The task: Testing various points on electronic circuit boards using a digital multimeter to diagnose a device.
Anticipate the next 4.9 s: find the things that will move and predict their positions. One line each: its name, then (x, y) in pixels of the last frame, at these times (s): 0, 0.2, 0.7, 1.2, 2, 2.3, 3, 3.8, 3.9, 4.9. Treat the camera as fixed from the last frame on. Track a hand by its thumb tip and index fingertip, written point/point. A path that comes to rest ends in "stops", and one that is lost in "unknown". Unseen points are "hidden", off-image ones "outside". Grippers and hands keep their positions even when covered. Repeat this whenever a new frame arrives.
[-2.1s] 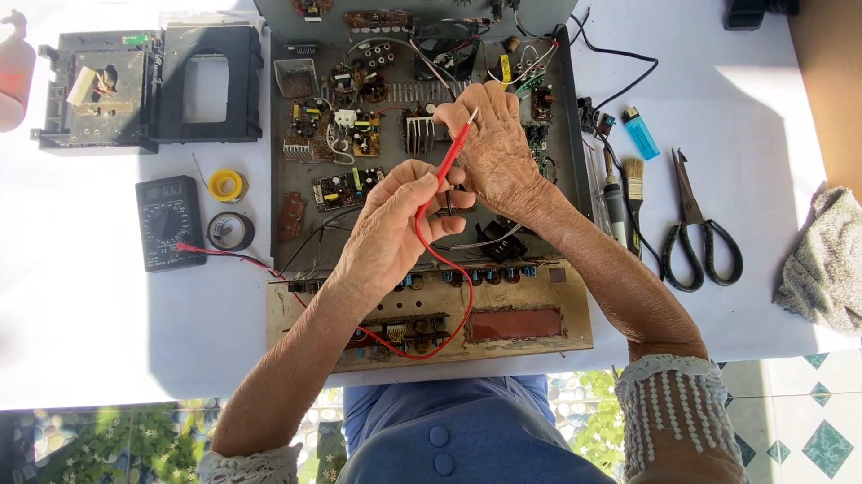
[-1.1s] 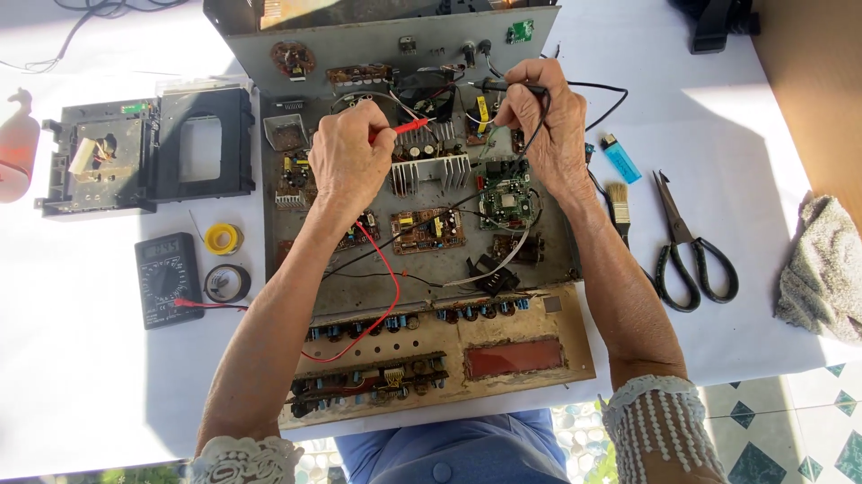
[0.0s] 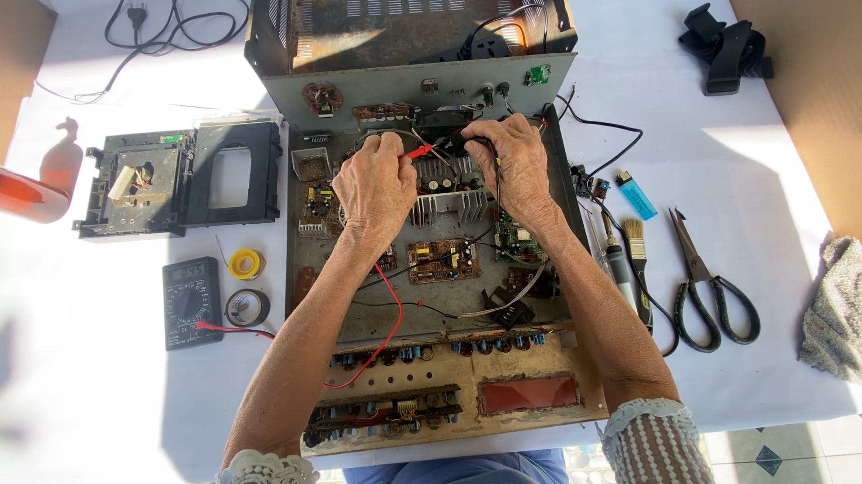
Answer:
red multimeter probe: (414, 153) (409, 157) (427, 145) stops
black multimeter probe: (465, 137) (463, 136) (501, 122) (498, 130) (487, 138) (485, 141) (486, 138) (483, 139) stops
left hand: (402, 165)/(397, 160) (398, 169)/(392, 163) (416, 152)/(412, 144) (422, 151)/(416, 146) (418, 152)/(414, 147) (419, 154)/(415, 148) (419, 157)/(414, 146) (420, 163)/(416, 154) (421, 163)/(415, 157) (423, 170)/(417, 163)
right hand: (464, 133)/(470, 133) (459, 134)/(467, 128) (505, 126)/(503, 117) (504, 131)/(500, 122) (493, 138)/(494, 125) (492, 144)/(488, 129) (494, 143)/(490, 129) (490, 144)/(487, 129) (488, 144)/(489, 129) (486, 148)/(485, 135)

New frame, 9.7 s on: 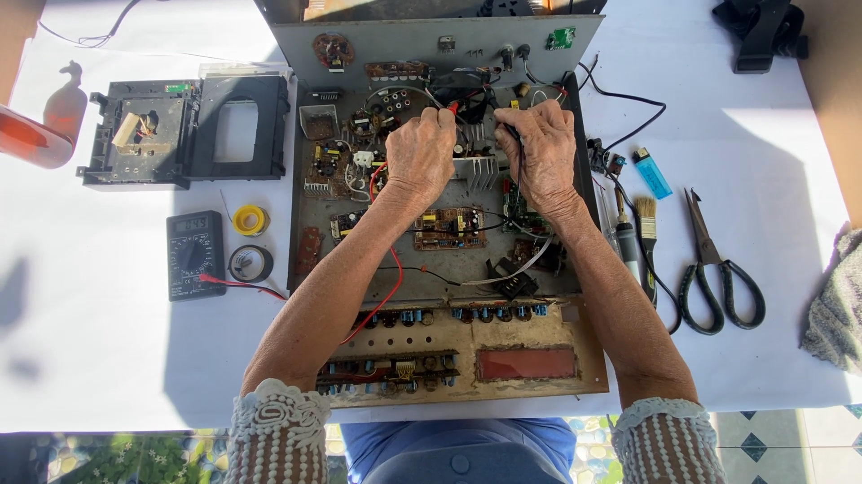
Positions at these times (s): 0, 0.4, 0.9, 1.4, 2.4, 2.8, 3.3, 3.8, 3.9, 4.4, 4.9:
red multimeter probe: (453, 108) (451, 109) (421, 179) (409, 238) (420, 263) (422, 264) (421, 263) (435, 267) (449, 266) (467, 258) (469, 262)
black multimeter probe: (501, 122) (514, 104) (519, 153) (563, 239) (588, 251) (591, 252) (598, 252) (608, 236) (605, 223) (588, 208) (578, 205)
left hand: (441, 140)/(441, 127) (433, 124)/(435, 121) (409, 189)/(414, 185) (394, 248)/(399, 241) (409, 272)/(412, 263) (410, 272)/(414, 262) (410, 273)/(414, 264) (426, 276)/(430, 267) (435, 274)/(439, 267) (455, 267)/(459, 261) (456, 270)/(460, 264)
right hand: (496, 126)/(497, 110) (514, 114)/(517, 101) (524, 170)/(527, 157) (562, 241)/(557, 228) (610, 250)/(594, 246) (611, 241)/(594, 243) (616, 242)/(596, 241) (625, 236)/(610, 230) (621, 227)/(607, 219) (603, 196)/(594, 196) (581, 201)/(583, 198)

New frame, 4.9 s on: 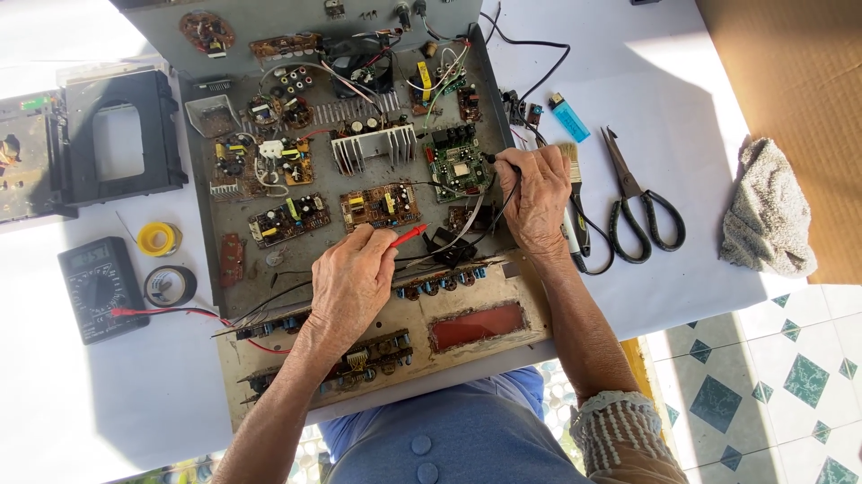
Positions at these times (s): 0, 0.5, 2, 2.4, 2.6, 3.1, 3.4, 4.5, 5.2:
red multimeter probe: (403, 238) (403, 239) (451, 218) stops
left hand: (390, 249)/(394, 242) (391, 251)/(393, 242) (428, 231)/(432, 223) (426, 230)/(432, 220) (425, 229)/(429, 219) (425, 232)/(430, 225) stops

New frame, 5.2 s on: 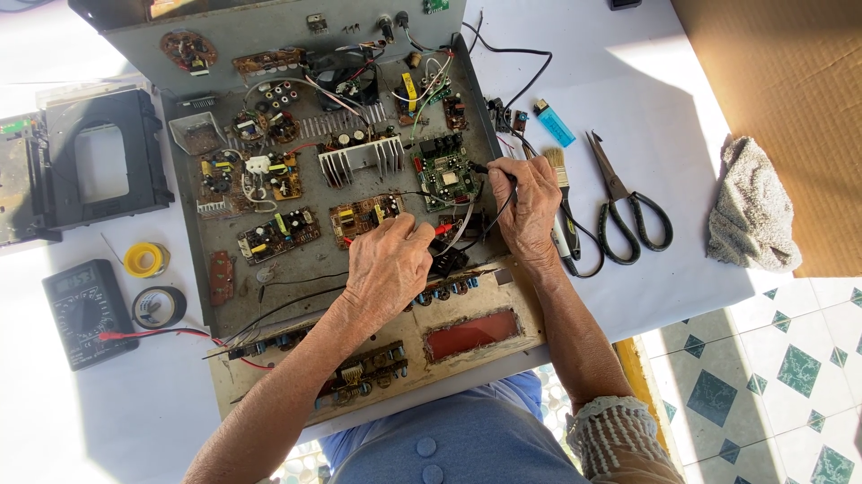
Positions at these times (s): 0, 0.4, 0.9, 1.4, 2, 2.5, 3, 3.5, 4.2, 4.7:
red multimeter probe: (439, 231) (440, 231) (434, 215) stops
left hand: (419, 245)/(422, 241) (418, 243)/(421, 240) (417, 235)/(419, 224) (424, 230)/(425, 220) (423, 233)/(426, 223) (424, 236)/(426, 227) (421, 237)/(423, 226) (420, 235)/(421, 223) (421, 234)/(423, 222) (424, 229)/(426, 215)

